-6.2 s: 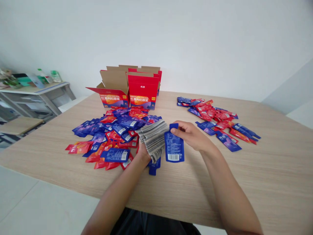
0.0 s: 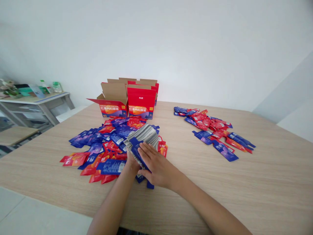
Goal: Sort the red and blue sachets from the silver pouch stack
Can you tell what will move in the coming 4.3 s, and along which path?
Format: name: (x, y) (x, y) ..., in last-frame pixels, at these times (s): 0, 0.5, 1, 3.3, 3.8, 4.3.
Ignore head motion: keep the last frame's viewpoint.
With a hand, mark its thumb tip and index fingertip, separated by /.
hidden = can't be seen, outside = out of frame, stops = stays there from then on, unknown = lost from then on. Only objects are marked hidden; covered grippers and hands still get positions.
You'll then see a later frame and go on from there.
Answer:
stack of silver pouches: hidden hidden (139, 143) (160, 150) (158, 151) (157, 150)
blue sachet: (139, 153) (151, 145) (139, 170) stops
blue sachet: hidden hidden hidden (201, 137) (185, 148) (184, 155)
blue sachet with white lettering: (202, 137) (202, 137) (202, 137) (205, 136) (190, 144) (197, 155)
blue and purple sachet: (225, 151) (225, 151) (225, 151) (226, 152) (210, 158) (215, 163)
right hand: (138, 172)/(135, 151) (154, 143)/(150, 140) (156, 139)/(154, 133) (200, 135)/(208, 133) (180, 146)/(186, 137) (181, 152)/(183, 141)

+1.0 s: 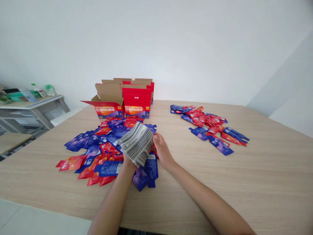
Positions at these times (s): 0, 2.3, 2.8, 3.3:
stack of silver pouches: (136, 143) (157, 149) stops
blue sachet: hidden (197, 133) (182, 145) (182, 152)
blue sachet with white lettering: (199, 133) (201, 132) (187, 141) (194, 152)
blue and purple sachet: (221, 146) (222, 147) (207, 153) (211, 159)
left hand: (131, 141)/(137, 133) (153, 143)/(163, 142) (149, 143)/(158, 139) (148, 143)/(155, 137)
right hand: (153, 138)/(151, 132) (197, 131)/(204, 129) (178, 143)/(183, 135) (179, 149)/(180, 139)

